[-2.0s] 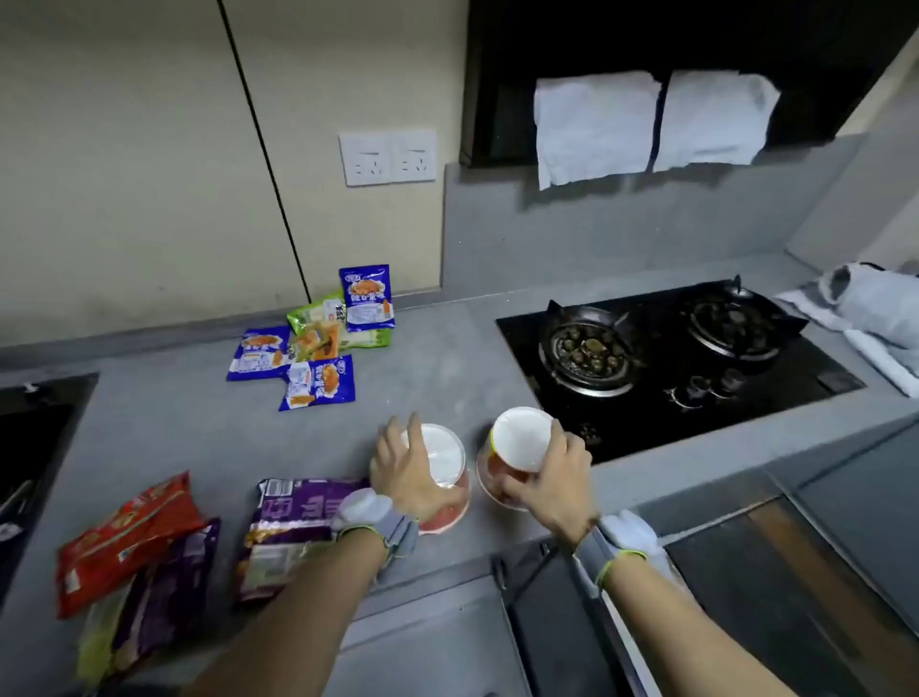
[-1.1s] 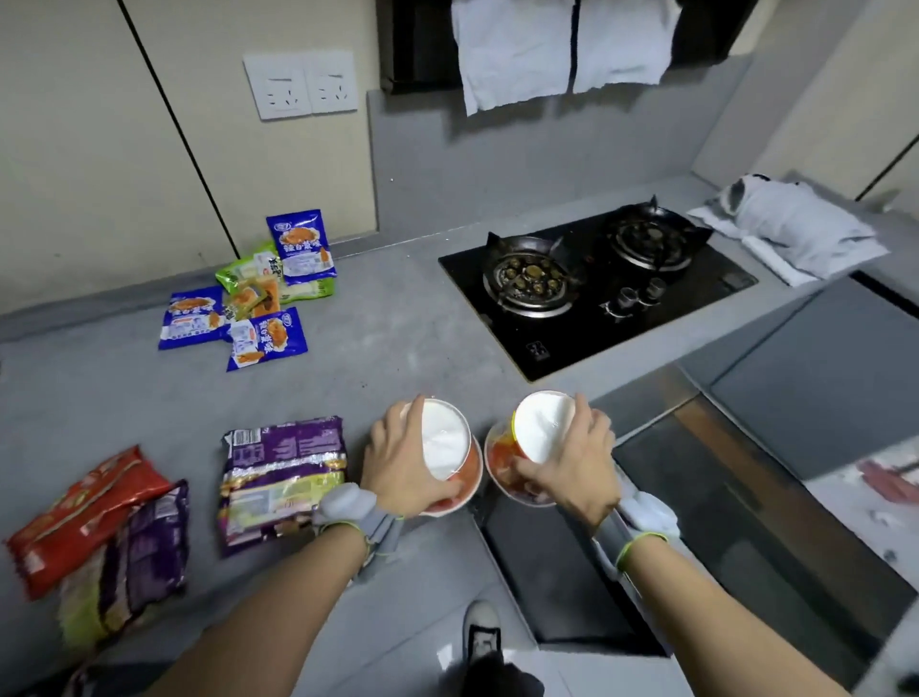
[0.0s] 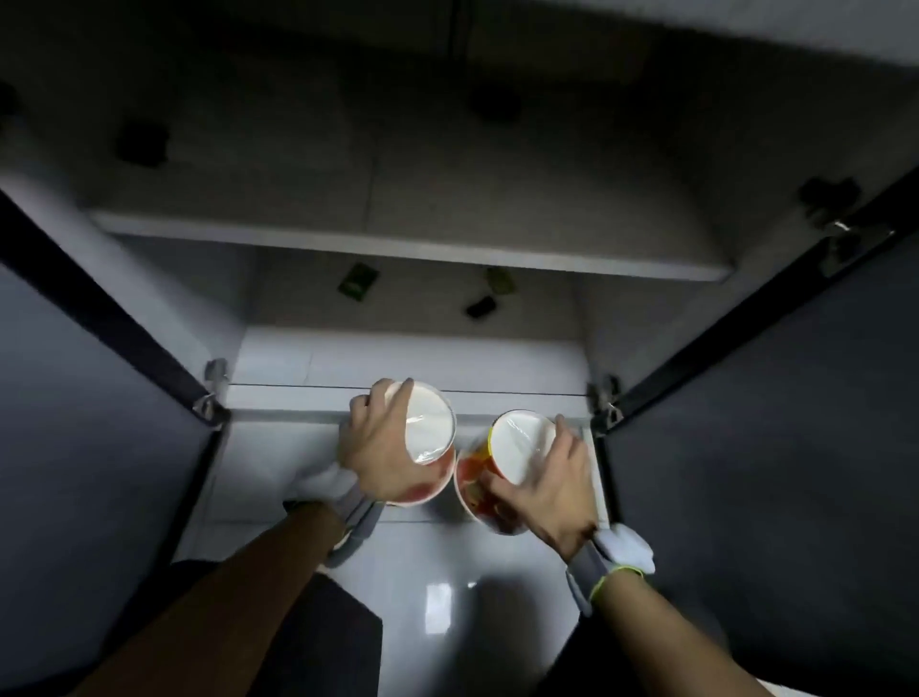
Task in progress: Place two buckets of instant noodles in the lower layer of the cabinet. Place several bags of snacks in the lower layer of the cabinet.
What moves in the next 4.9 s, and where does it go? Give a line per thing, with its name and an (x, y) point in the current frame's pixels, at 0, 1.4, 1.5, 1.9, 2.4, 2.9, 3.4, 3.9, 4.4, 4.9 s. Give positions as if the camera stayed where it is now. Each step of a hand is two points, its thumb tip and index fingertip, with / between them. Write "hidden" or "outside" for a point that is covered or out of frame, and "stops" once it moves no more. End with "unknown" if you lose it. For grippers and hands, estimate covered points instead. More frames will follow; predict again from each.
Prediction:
orange instant noodle bucket: (419, 443) (572, 187) (571, 185) (554, 189) stops
red instant noodle bucket: (507, 469) (671, 204) (670, 203) (678, 211) stops
magenta and yellow snack bag: outside outside outside outside outside outside outside (627, 256) (421, 153) (412, 189)
purple and yellow snack bag: outside outside outside outside outside outside outside (306, 274) (284, 170) (302, 184)
left hand: (458, 460)/(413, 380) (603, 191)/(537, 103) (594, 204)/(529, 110) (573, 189)/(558, 171) outside outside unknown
right hand: (479, 476)/(557, 419) (653, 188)/(747, 158) (655, 185)/(770, 149) (661, 243)/(683, 199) outside outside outside (697, 321)/(685, 285) (450, 172)/(459, 161) (423, 230)/(443, 179)

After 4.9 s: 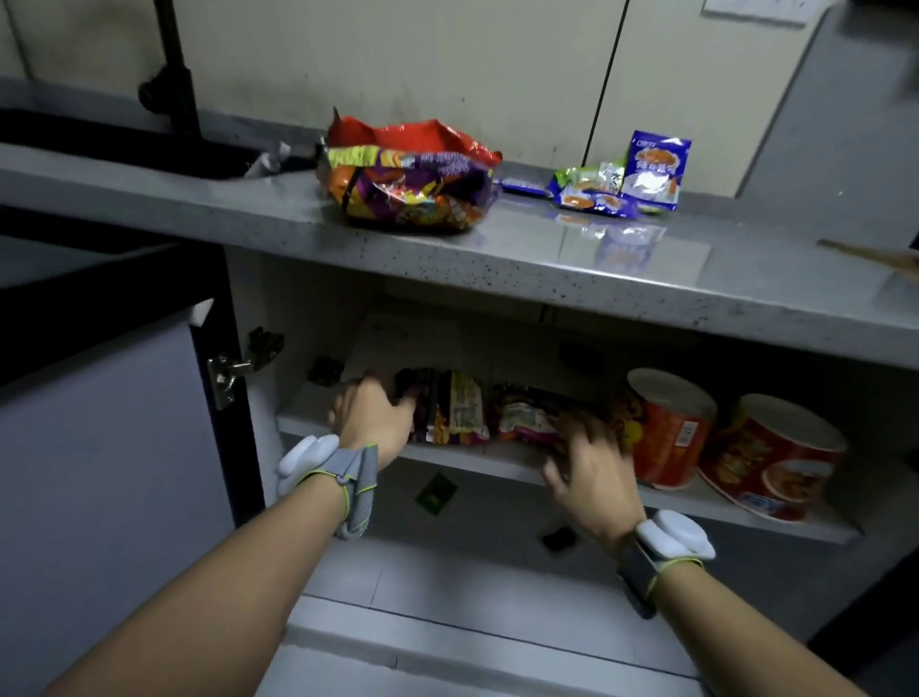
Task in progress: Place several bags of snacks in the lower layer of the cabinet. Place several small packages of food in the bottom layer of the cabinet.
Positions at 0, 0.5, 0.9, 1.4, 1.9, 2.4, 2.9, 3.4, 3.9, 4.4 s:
dark purple snack bag: (409, 187) (409, 187) (439, 209) (414, 204) (419, 197) (462, 464) (441, 387) (447, 386) (436, 393) (436, 393)
red snack bag: (409, 138) (409, 138) (409, 138) (380, 151) (617, 117) (683, 480) (538, 388) (532, 386) (544, 398) (544, 398)
left hand: (408, 389)/(386, 388) (407, 138)/(372, 99) (391, 212)/(409, 163) (342, 204)/(390, 141) (268, 202)/(354, 91) (361, 550)/(446, 447) (390, 415)/(424, 376) (446, 431)/(442, 364) (464, 605)/(467, 601) (455, 555)/(465, 553)
right hand: (546, 455)/(563, 414) (568, 293)/(567, 242) (537, 140)/(552, 89) (403, 138)/(409, 145) (662, 117)/(652, 129) (907, 465)/(833, 490) (580, 382)/(575, 388) (553, 425)/(562, 398) (604, 636)/(599, 601) (542, 585)/(530, 584)

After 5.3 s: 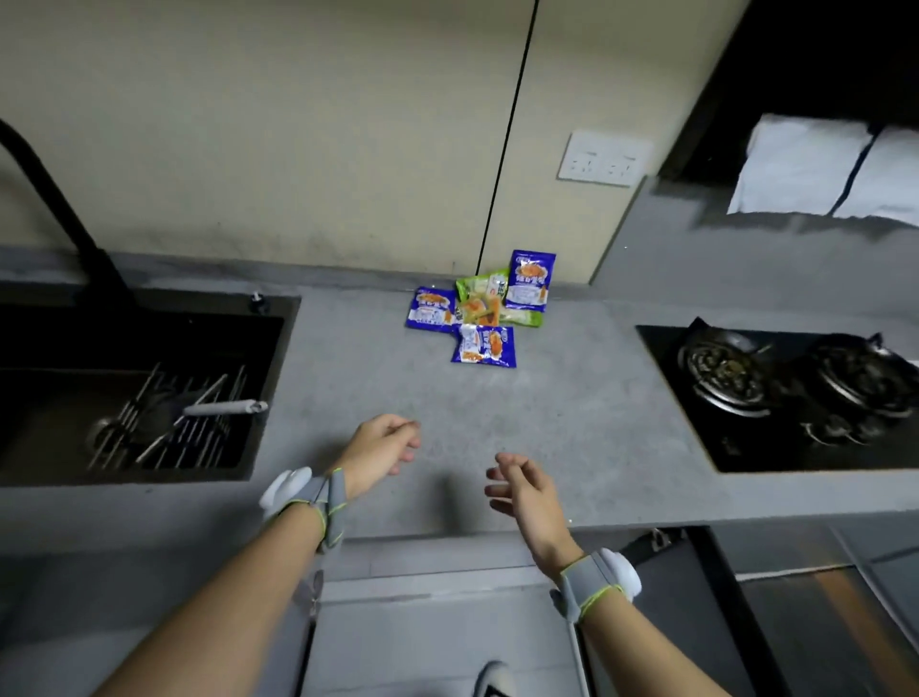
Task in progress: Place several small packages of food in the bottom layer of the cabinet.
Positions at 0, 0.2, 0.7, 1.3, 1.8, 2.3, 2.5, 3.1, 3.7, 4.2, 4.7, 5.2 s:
bunch of blue and green small packets: (462, 326) (462, 326) (462, 326) (475, 330) (443, 298) (437, 309) (441, 315) (459, 324) (479, 310) (482, 323) (477, 330) (464, 368)
bunch of blue, orange and green small packets: (521, 290) (521, 290) (521, 290) (524, 282) (518, 298) (491, 307) (486, 311) (498, 322) (548, 318) (553, 321) (549, 331) (552, 382)
left hand: (417, 423)/(416, 433) (452, 380)/(453, 384) (494, 327)/(481, 334) (492, 329)/(472, 337) (444, 284)/(441, 292) (450, 302)/(415, 300) (462, 312)/(436, 306) (477, 322)/(463, 309) (494, 302)/(470, 301) (491, 320)/(455, 307) (490, 330)/(476, 331) (484, 369)/(467, 372)
right hand: (505, 461)/(493, 464) (530, 411)/(524, 411) (541, 311)/(545, 309) (523, 279)/(537, 284) (520, 297)/(523, 296) (493, 298)/(530, 274) (487, 301)/(519, 277) (500, 313)/(500, 305) (549, 305)/(552, 305) (555, 307)/(561, 302) (552, 314)/(556, 317) (558, 368)/(561, 372)

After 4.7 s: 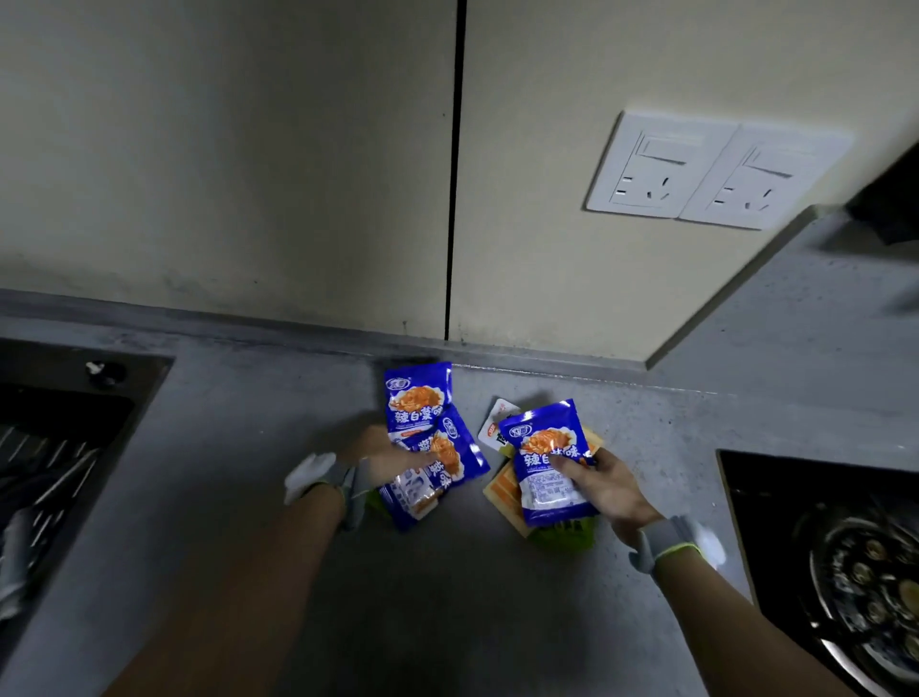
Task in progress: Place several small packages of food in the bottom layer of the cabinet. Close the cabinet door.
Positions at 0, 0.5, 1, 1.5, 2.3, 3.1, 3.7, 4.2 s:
bunch of blue and green small packets: (427, 444) (358, 563) outside outside outside (395, 621) (387, 605) (387, 605)
bunch of blue, orange and green small packets: (547, 467) (509, 629) outside outside outside (456, 631) stops
left hand: (437, 464)/(419, 456) (372, 606)/(349, 589) outside outside outside (398, 655)/(389, 648) outside outside
right hand: (548, 455)/(563, 445) (506, 653)/(523, 626) outside outside outside (440, 656)/(452, 648) outside outside

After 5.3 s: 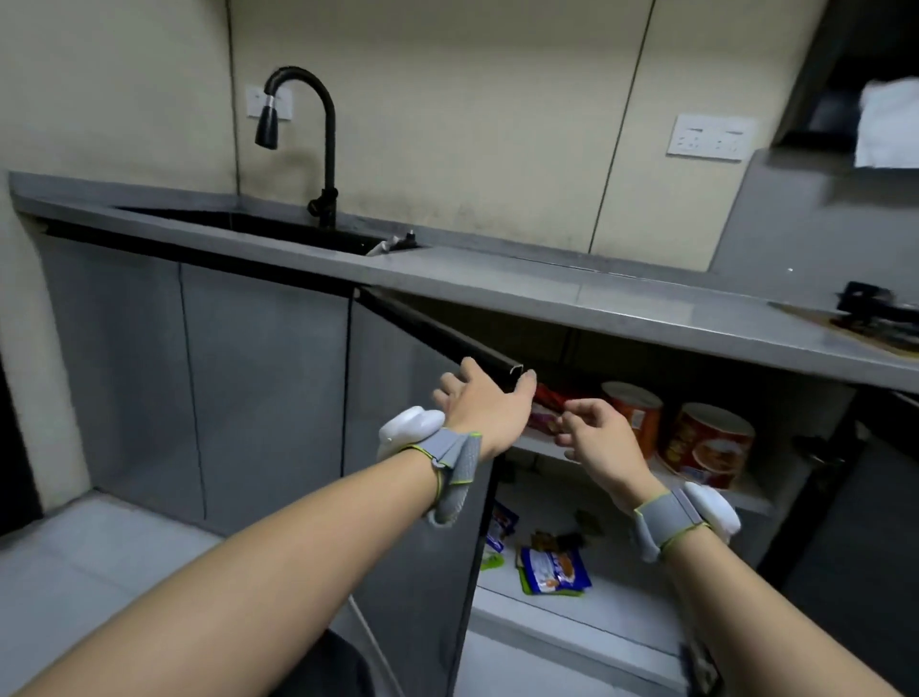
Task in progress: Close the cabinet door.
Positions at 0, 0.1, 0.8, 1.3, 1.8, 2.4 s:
grey cabinet door with black trim: (416, 503) (442, 488) (423, 454) (423, 454) (432, 424) (438, 435)
grey cabinet door with black trim: (854, 546) (854, 546) outside (679, 629) (646, 495) (675, 505)
left hand: (532, 367)/(463, 355) (569, 386)/(502, 358) (806, 490)/(757, 461) (627, 418)/(605, 393) (521, 428)/(542, 389) (525, 406)/(540, 380)
right hand: (567, 412)/(562, 403) (607, 420)/(602, 411) outside (791, 411)/(785, 434) (578, 466)/(580, 412) (574, 471)/(584, 442)

